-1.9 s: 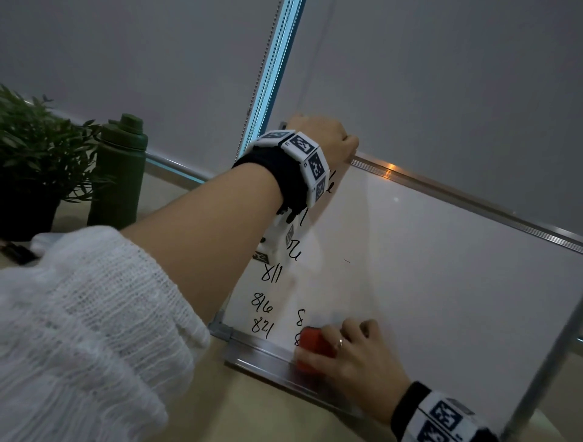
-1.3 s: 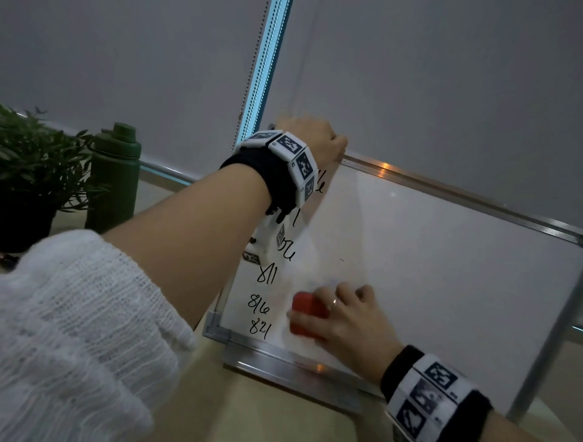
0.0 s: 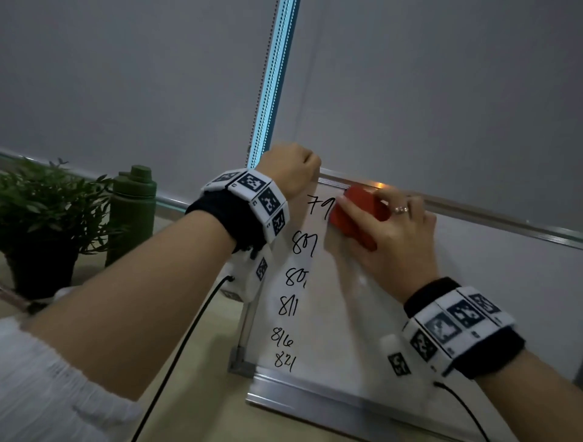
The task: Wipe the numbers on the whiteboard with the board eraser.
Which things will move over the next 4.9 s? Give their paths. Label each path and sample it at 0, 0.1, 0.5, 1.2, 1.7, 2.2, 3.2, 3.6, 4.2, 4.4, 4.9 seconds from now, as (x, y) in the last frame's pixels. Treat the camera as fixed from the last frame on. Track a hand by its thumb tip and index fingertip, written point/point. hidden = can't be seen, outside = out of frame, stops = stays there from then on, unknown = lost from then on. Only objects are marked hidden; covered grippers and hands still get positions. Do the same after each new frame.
red board eraser: (363, 217) (355, 231) (336, 269) (324, 256) (310, 295) (314, 267) (313, 278) (328, 216) (299, 256) (297, 320) (298, 333)
metal-framed whiteboard: (414, 319) (417, 319) (415, 317) (415, 314) (407, 314) (404, 309) (404, 307) (403, 309) (400, 304) (403, 306) (406, 306)
right hand: (344, 236)/(342, 198) (336, 243)/(337, 206) (329, 289)/(309, 262) (319, 269)/(305, 238) (316, 317)/(285, 289) (313, 290)/(292, 257) (311, 300)/(296, 281) (324, 233)/(315, 213) (299, 272)/(288, 249) (300, 355)/(274, 325) (299, 363)/(282, 334)

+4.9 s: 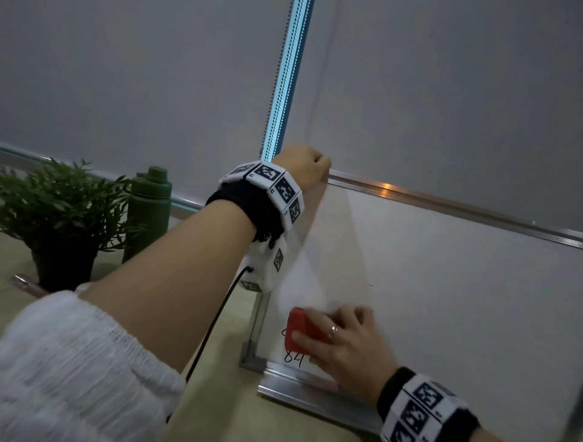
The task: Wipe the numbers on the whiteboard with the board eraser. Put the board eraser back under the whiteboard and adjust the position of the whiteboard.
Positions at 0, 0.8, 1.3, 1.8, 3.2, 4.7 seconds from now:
red board eraser: (310, 333) (313, 285) (307, 361) (358, 374) (353, 372) outside
metal-framed whiteboard: (419, 308) (416, 306) (414, 305) (406, 298) (423, 310) (419, 305)
left hand: (321, 157)/(315, 178) (323, 159)/(318, 180) (322, 158)/(316, 177) (322, 158)/(318, 176) (321, 158)/(319, 176) (288, 205)/(300, 215)
right hand: (311, 363)/(294, 334) (313, 325)/(304, 287) (319, 414)/(293, 375) (365, 385)/(337, 378) (360, 384)/(339, 380) outside

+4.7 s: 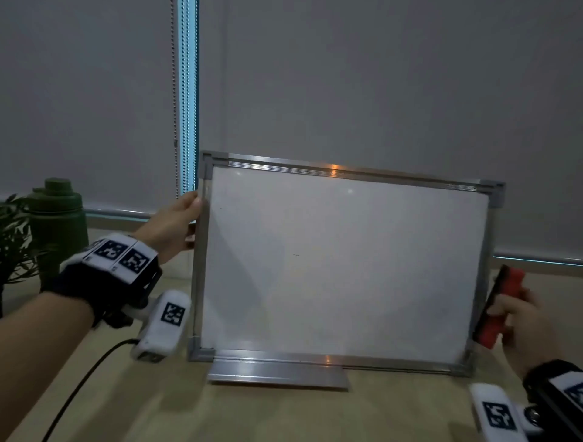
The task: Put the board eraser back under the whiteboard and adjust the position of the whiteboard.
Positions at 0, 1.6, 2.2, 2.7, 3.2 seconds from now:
red board eraser: (499, 306) (294, 296) stops
metal-framed whiteboard: (343, 267) (339, 254) (340, 238) (332, 234) (331, 235)
left hand: (204, 197)/(217, 204) (200, 223)/(197, 208) (234, 215)/(229, 203) (237, 227)/(231, 215) (237, 276)/(231, 277)
right hand: (483, 314)/(487, 286) (464, 270)/(449, 276) (440, 244)/(437, 249) (406, 292)/(433, 289) (410, 306)/(412, 301)

